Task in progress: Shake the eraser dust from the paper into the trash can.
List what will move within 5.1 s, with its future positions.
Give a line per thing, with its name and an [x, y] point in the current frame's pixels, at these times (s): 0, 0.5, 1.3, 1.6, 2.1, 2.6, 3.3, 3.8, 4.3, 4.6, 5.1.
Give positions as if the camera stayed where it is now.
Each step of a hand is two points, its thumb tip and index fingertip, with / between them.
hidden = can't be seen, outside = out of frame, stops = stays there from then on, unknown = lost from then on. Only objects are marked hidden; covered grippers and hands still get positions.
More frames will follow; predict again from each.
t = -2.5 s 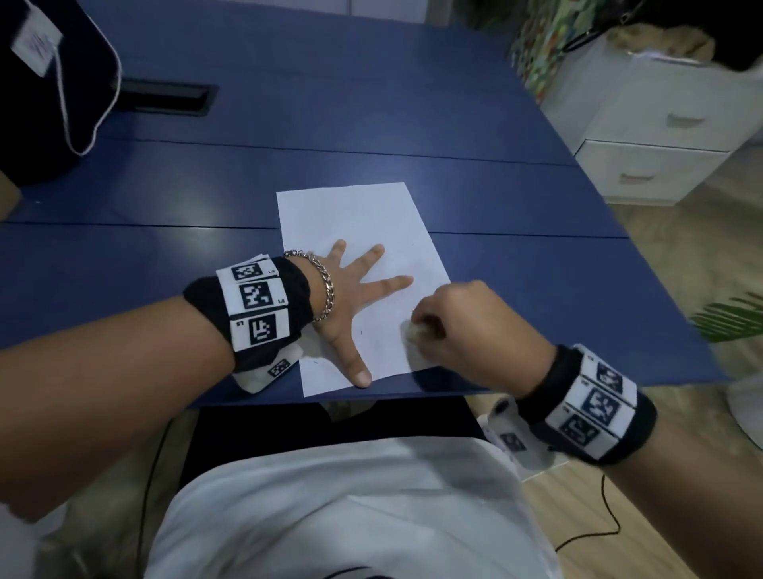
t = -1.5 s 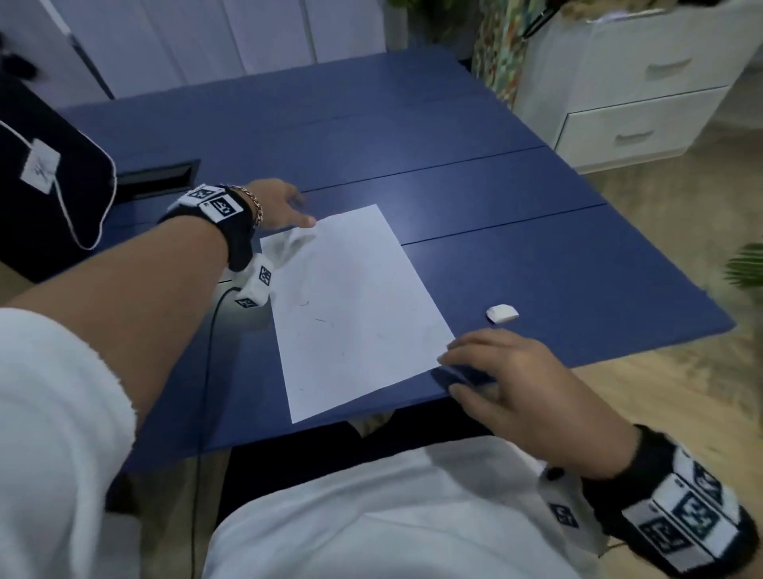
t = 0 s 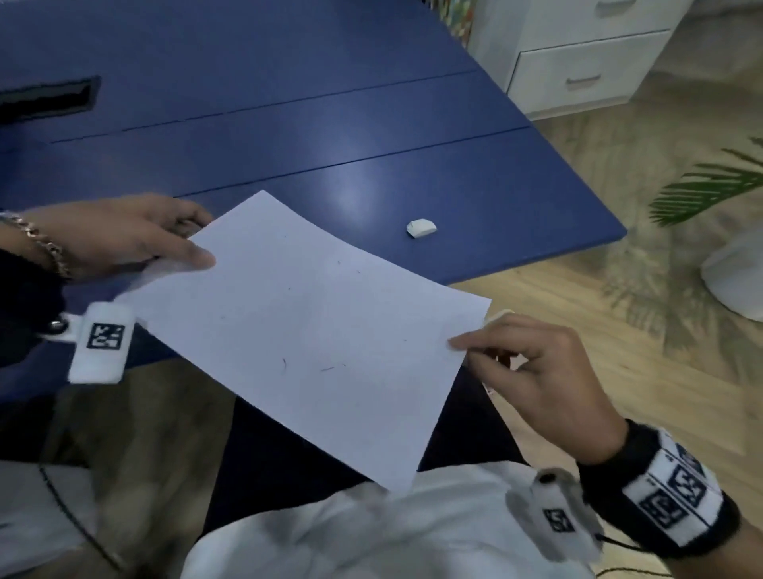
white paper sheet: [324, 328] [458, 446] [450, 349] [462, 338] [462, 340] [462, 340] [453, 345] [461, 349] [460, 333] [461, 330] [461, 356]
left hand: [211, 266]/[226, 250] [362, 458]/[370, 415] [416, 358]/[426, 349] [429, 356]/[437, 346] [432, 359]/[439, 346] [429, 353]/[437, 337] [417, 326]/[423, 308] [426, 354]/[445, 331] [421, 343]/[443, 320] [427, 341]/[454, 318] [412, 330]/[421, 314]
right hand: [470, 355]/[454, 343] [593, 384]/[564, 378] [504, 364]/[492, 358] [465, 352]/[444, 342] [474, 370]/[479, 367] [488, 373]/[489, 372] [505, 366]/[496, 360] [459, 320]/[467, 297] [479, 345]/[486, 329] [462, 354]/[465, 333] [530, 348]/[515, 344]

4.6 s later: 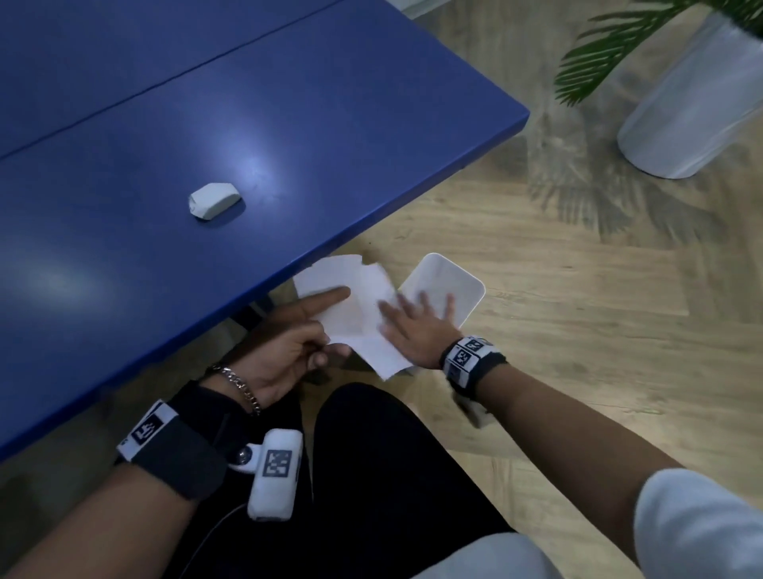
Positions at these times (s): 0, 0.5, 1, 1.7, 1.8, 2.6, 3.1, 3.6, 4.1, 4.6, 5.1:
white paper sheet: [361, 313] [378, 340] [370, 327] [404, 317] [378, 331] [469, 317] [521, 308] [535, 293] [531, 315] [521, 365] [354, 516]
left hand: [323, 342]/[350, 298] [302, 332]/[309, 306] [324, 330]/[327, 288] [349, 347]/[357, 285] [336, 345]/[347, 281] [353, 296]/[354, 257] [462, 321]/[436, 299] [467, 287]/[428, 285] [417, 294]/[411, 315] [393, 305]/[404, 309] outside/[77, 483]
right hand: [387, 328]/[385, 300] [458, 297]/[442, 296] [391, 287]/[390, 259] [369, 314]/[361, 276] [394, 331]/[389, 303] [544, 314]/[526, 312] [584, 284]/[559, 288] [609, 277]/[574, 268] [606, 315]/[593, 321] [653, 321]/[612, 344] [580, 336]/[527, 382]

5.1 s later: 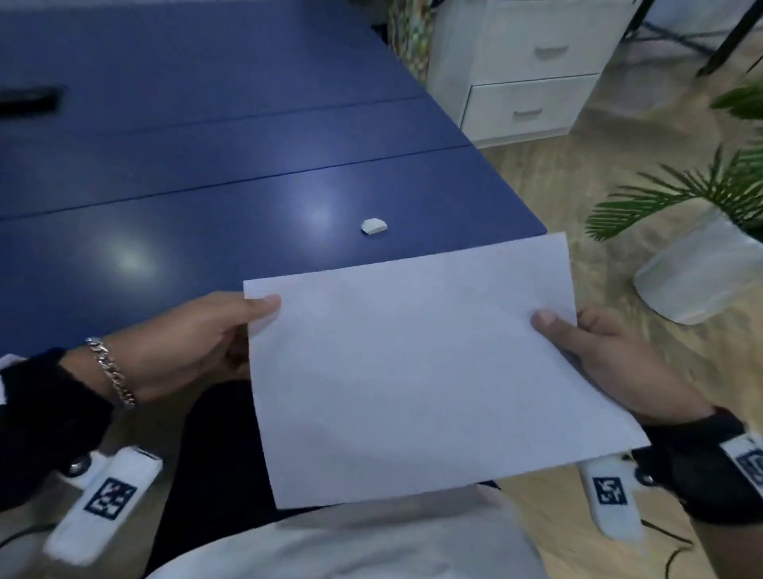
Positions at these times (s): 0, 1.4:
white paper sheet: [423, 370] [232, 232]
left hand: [285, 308]/[300, 323] [185, 278]/[191, 245]
right hand: [541, 315]/[515, 333] [281, 255]/[289, 233]

